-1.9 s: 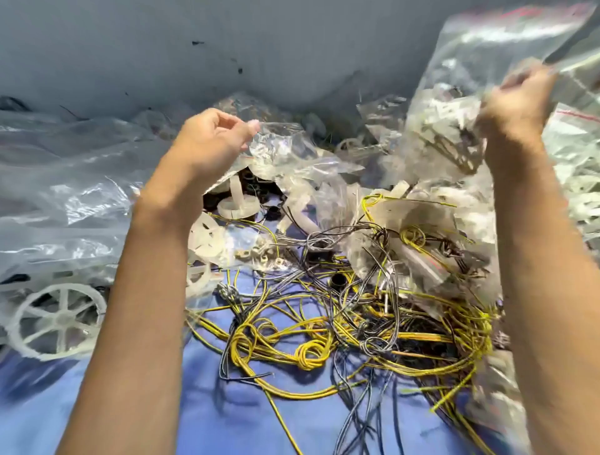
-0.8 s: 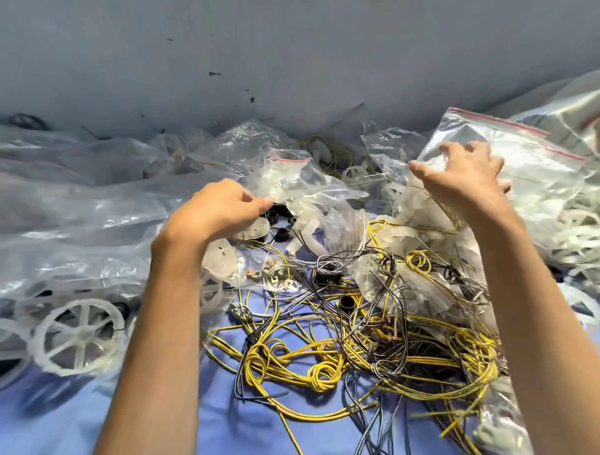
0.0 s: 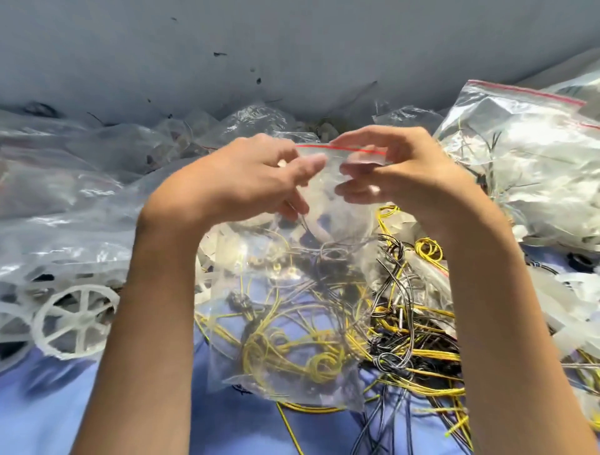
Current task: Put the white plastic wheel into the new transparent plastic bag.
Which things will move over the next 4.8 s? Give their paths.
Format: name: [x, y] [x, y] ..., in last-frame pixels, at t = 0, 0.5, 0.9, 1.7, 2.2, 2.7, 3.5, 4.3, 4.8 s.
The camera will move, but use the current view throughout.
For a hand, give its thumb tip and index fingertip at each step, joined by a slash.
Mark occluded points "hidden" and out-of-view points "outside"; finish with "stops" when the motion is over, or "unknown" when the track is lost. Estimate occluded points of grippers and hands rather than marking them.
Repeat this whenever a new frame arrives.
new transparent zip bag: [292, 272] [311, 277] [363, 274] [308, 206] [313, 198] [322, 191] [289, 146] [283, 168] [282, 163]
white plastic spoked wheel: [317, 223] [317, 223] [317, 223] hidden hidden hidden hidden [311, 222] [345, 111]
left hand: [328, 163]/[308, 192] [319, 176]/[316, 163] [328, 168]/[326, 177] [345, 168]/[318, 161] [328, 132]/[328, 127] [331, 173]/[320, 144] [245, 149]/[273, 107] [237, 171]/[274, 142] [251, 178]/[285, 144]
right hand: [341, 175]/[329, 149] [354, 170]/[329, 153] [364, 152]/[339, 141] [321, 126]/[329, 146] [318, 157]/[335, 153] [340, 156]/[344, 143] [309, 212]/[292, 211] [289, 218]/[311, 238] [345, 112]/[340, 105]

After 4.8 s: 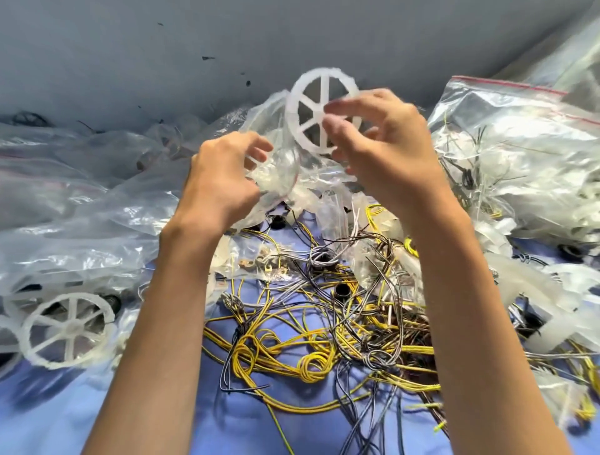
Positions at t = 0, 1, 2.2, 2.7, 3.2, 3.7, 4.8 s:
new transparent zip bag: [267, 164] [305, 186] [297, 208] [289, 202] [287, 210] [290, 211] [293, 211]
white plastic spoked wheel: [323, 111] [302, 181] [258, 249] [257, 256] stops
white plastic spoked wheel: [213, 251] [213, 251] [213, 251] [213, 251] [220, 246] [215, 246] [281, 128]
left hand: [236, 181]/[270, 146] [288, 170]/[314, 126] [304, 156]/[359, 118] [226, 204]/[229, 207] [221, 232]/[224, 214] [198, 225]/[216, 211] [289, 157]/[291, 123]
right hand: [324, 112]/[320, 105] [308, 172]/[303, 186] [288, 233]/[285, 150] [286, 231]/[287, 136] [288, 156]/[295, 118] [297, 161]/[305, 127] [301, 138]/[301, 134]

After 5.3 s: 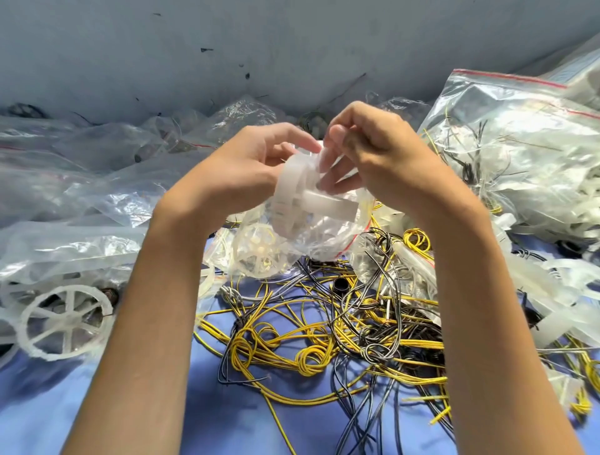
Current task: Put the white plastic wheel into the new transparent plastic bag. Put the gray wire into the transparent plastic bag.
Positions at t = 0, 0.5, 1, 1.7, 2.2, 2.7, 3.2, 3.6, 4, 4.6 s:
new transparent zip bag: [295, 216] [294, 215] [291, 206] [285, 208] [288, 207] [292, 203] [296, 196] [295, 201] [285, 184] [267, 182]
white plastic spoked wheel: [259, 250] [261, 249] [259, 248] [256, 248] [260, 249] [260, 248] [255, 247] [258, 246] [258, 245] [229, 241]
white plastic spoked wheel: [295, 197] [296, 173] [321, 111] [326, 115] [309, 175] [314, 194] [290, 224] [288, 224] [283, 212] [256, 214]
left hand: [309, 178]/[324, 158] [296, 161]/[303, 142] [283, 116]/[296, 136] [287, 148]/[289, 127] [290, 144]/[326, 145] [286, 150]/[323, 117] [274, 136]/[311, 106] [275, 161]/[334, 160] [255, 137]/[284, 115] [226, 125]/[257, 86]
right hand: [332, 133]/[329, 150] [298, 175]/[312, 158] [324, 129]/[315, 150] [327, 134]/[330, 150] [323, 185]/[319, 178] [322, 193]/[303, 165] [320, 177]/[307, 178] [311, 163]/[308, 175] [308, 179]/[300, 176] [308, 187]/[290, 195]

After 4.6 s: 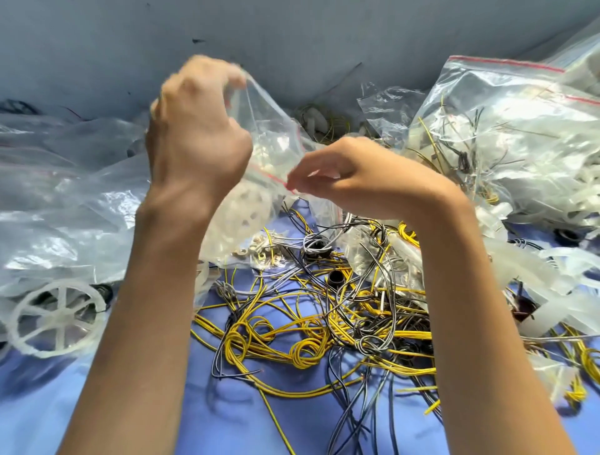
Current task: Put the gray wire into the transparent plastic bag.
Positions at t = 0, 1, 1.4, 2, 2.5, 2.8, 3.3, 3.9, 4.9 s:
new transparent zip bag: [258, 174] [254, 184] [253, 186] [253, 189] [266, 200] [280, 209] [282, 222] [282, 214] [257, 195]
white plastic spoked wheel: [220, 235] [212, 235] [212, 235] [210, 236] [219, 239] [236, 240] [254, 245] [256, 242] [211, 237]
white plastic spoked wheel: [246, 206] [249, 219] [250, 218] [251, 220] [257, 230] [265, 233] [275, 235] [275, 231] [253, 225]
knotted gray wire bundle: [317, 243] [314, 245] [328, 212] [343, 173] [346, 169] [342, 159] [327, 155] [306, 136] [244, 107]
looped gray wire bundle: hidden hidden hidden [362, 171] [359, 165] [356, 155] [339, 152] [333, 189] [319, 278]
left hand: [212, 115]/[244, 75] [235, 134]/[243, 113] [236, 134]/[244, 111] [248, 133]/[260, 127] [312, 145]/[302, 152] [328, 179]/[317, 141] [334, 154]/[340, 154] [314, 131]/[303, 143] [251, 104]/[239, 124]
right hand: [299, 178]/[281, 187] [310, 264]/[292, 244] [320, 218]/[309, 212] [354, 108]/[362, 123] [355, 113]/[358, 118] [361, 93]/[362, 108] [355, 76]/[352, 95] [328, 167]/[334, 112] [328, 186]/[336, 196]

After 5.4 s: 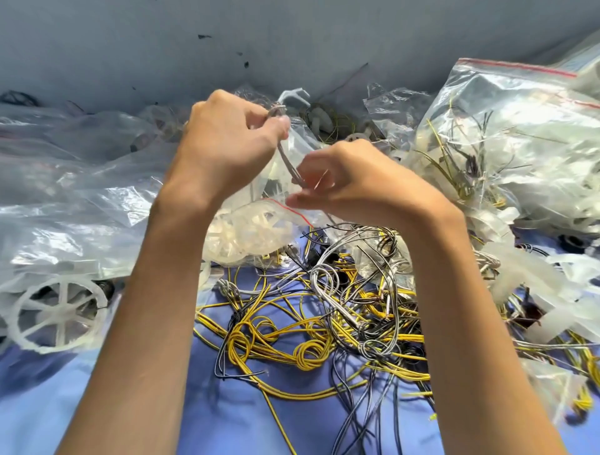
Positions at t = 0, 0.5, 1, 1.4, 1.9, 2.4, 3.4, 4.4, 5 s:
new transparent zip bag: [262, 197] [271, 198] [271, 203] [272, 203] [269, 203] [277, 209] [269, 193] [263, 200] [258, 190]
knotted gray wire bundle: [277, 113] [272, 113] [286, 158] [284, 149] [277, 149] [302, 184] [257, 216] hidden hidden
left hand: [287, 110]/[271, 136] [282, 115]/[278, 130] [288, 162]/[294, 166] [285, 150]/[293, 159] [272, 152]/[274, 158] [286, 146]/[313, 135] [275, 132]/[300, 129] [271, 138]/[285, 127] [249, 116]/[234, 105]
right hand: [284, 197]/[301, 196] [306, 156]/[303, 144] [309, 163]/[308, 139] [311, 155]/[317, 150] [325, 142]/[316, 138] [310, 179]/[308, 200] [273, 206]/[286, 218] [292, 181]/[271, 191] [304, 245]/[310, 241]

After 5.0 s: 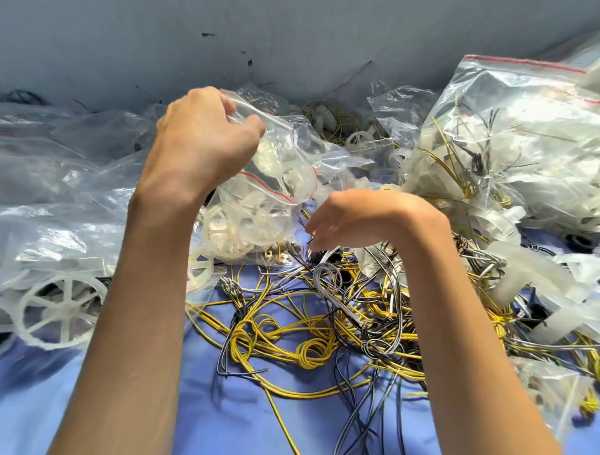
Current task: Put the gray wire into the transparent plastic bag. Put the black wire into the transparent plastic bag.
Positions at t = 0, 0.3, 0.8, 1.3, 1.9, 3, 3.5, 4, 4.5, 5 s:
new transparent zip bag: [261, 188] [263, 187] [274, 201] [280, 205] [283, 200] [280, 201] [280, 202] [286, 207] [291, 236] [283, 212]
white plastic spoked wheel: [264, 219] [267, 220] [268, 225] [272, 229] [271, 229] [269, 228] [268, 228] [267, 232] [270, 245] [270, 231]
small black plastic cap: hidden [321, 258] [324, 245] [332, 171] [347, 119] [273, 245] stops
knotted black wire bundle: hidden hidden hidden [374, 237] [374, 237] [374, 237] [374, 249] [405, 212] [352, 178] [323, 163]
left hand: [252, 113]/[238, 103] [257, 113]/[240, 103] [265, 190]/[292, 165] [250, 205]/[281, 197] [263, 186]/[300, 174] [257, 177]/[299, 148] [259, 177]/[299, 154] [297, 186]/[321, 166] [371, 190]/[347, 194] [336, 139]/[329, 159]
right hand: [307, 244]/[312, 239] [319, 247]/[326, 251] [328, 244]/[317, 244] [330, 168]/[317, 167] [337, 113]/[317, 114] [325, 177]/[313, 174] [358, 229]/[350, 219] [383, 100]/[382, 133] [372, 92]/[356, 93] [334, 103]/[323, 98]

